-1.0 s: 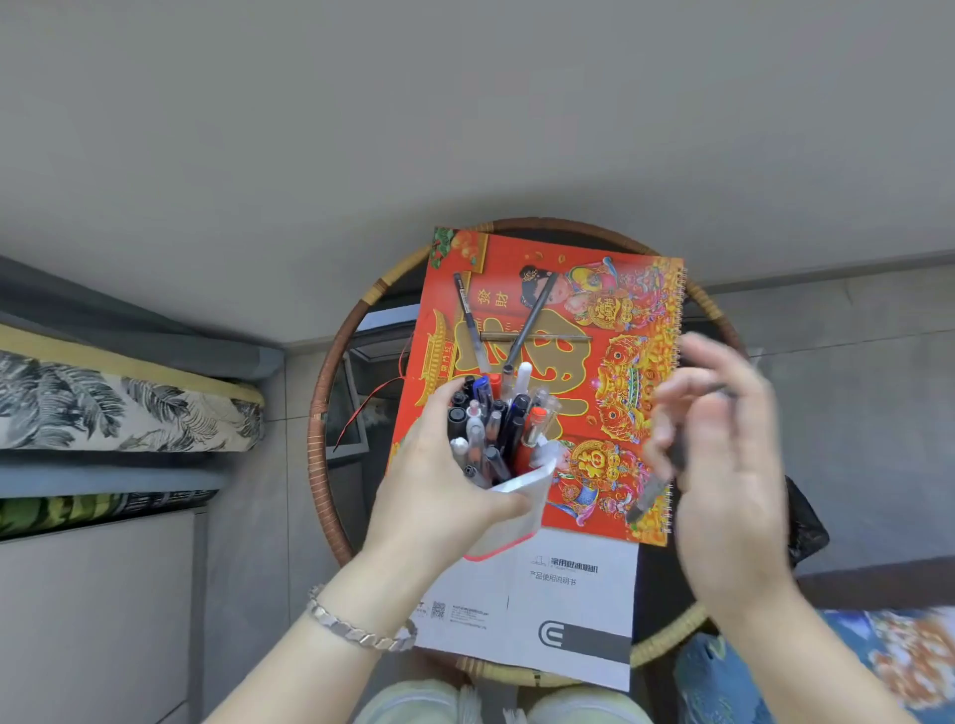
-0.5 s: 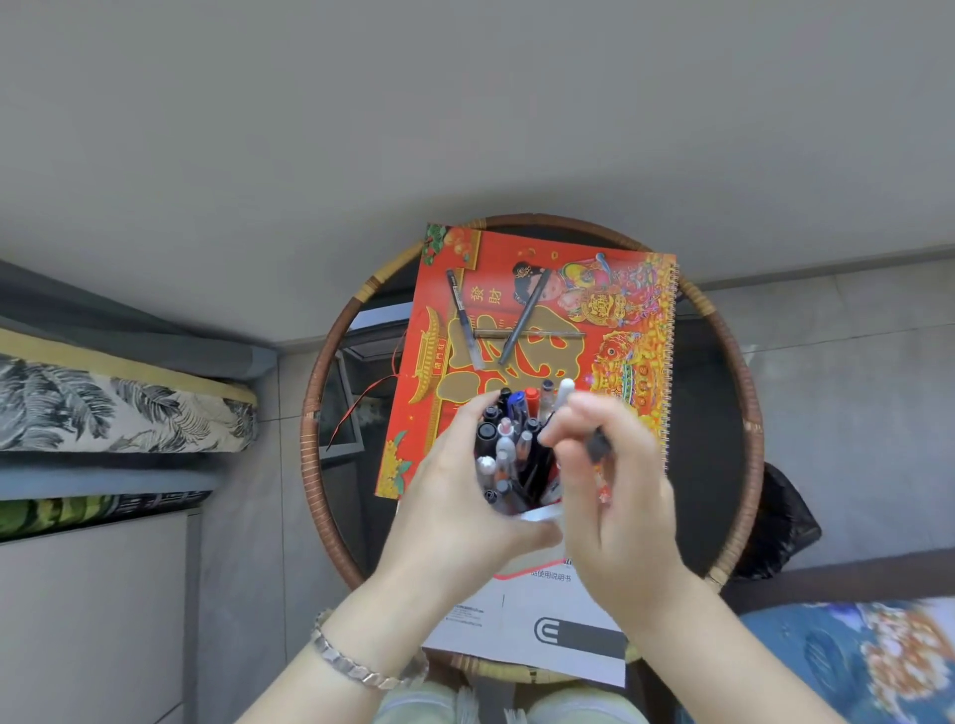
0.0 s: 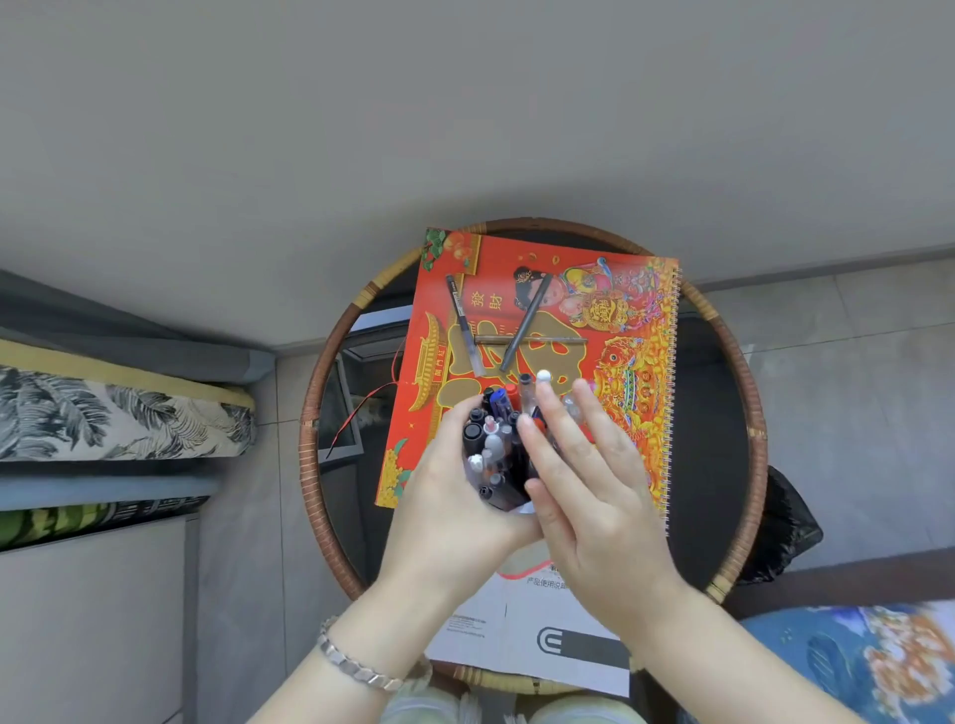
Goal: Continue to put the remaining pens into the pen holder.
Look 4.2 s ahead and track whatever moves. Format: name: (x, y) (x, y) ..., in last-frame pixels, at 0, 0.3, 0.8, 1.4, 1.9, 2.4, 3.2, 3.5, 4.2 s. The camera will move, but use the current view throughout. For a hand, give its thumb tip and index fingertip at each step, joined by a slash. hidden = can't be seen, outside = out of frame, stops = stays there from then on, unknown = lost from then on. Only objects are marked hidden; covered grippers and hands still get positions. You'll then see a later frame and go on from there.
white pen holder with red base: (516, 515) (456, 446) (430, 420) (510, 468) (536, 503) (528, 503) (547, 542) (529, 526) (530, 529)
dark gray pen: (525, 322) (525, 322) (520, 347) (712, 370) (738, 451) (631, 493) (620, 484) (773, 449) hidden
clear plastic pen: (528, 340) (528, 340) (567, 347) (687, 368) (706, 417) (582, 442) hidden hidden hidden
left hand: (558, 516)/(524, 418) (499, 455)/(454, 363) (474, 427)/(428, 353) (564, 480)/(523, 375) (594, 510)/(551, 392) (591, 516)/(533, 396) (608, 525)/(553, 417) (567, 524)/(526, 411) (564, 534)/(529, 413)
right hand: (535, 460)/(519, 408) (557, 344)/(528, 305) (538, 359)/(534, 349) (692, 367)/(663, 363) (669, 434)/(661, 425) (562, 474)/(574, 460) (566, 457)/(571, 404) (811, 374)/(865, 313) (526, 482)/(539, 425)

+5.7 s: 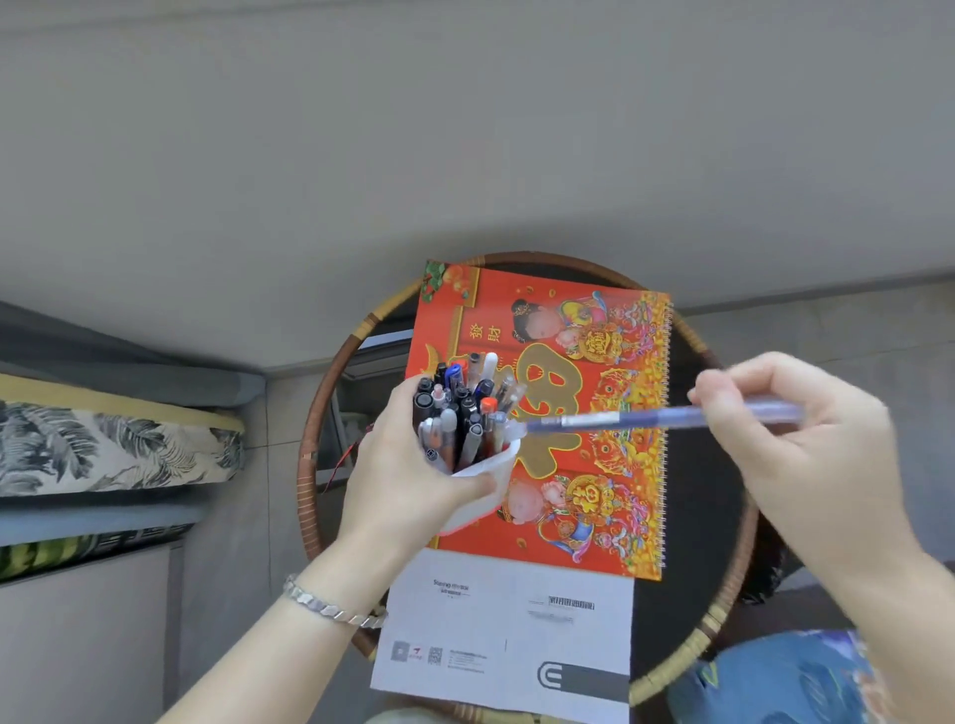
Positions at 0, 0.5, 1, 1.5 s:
white pen holder with red base: (470, 470) (532, 550) (567, 587) (535, 515)
translucent blue pen with label: (657, 418) (648, 518) hidden hidden
left hand: (510, 479)/(471, 392) (586, 567)/(543, 459) (619, 597)/(577, 482) (558, 553)/(524, 414)
right hand: (695, 376)/(683, 410) (672, 467)/(691, 513) (614, 512)/(609, 455) (546, 554)/(572, 457)

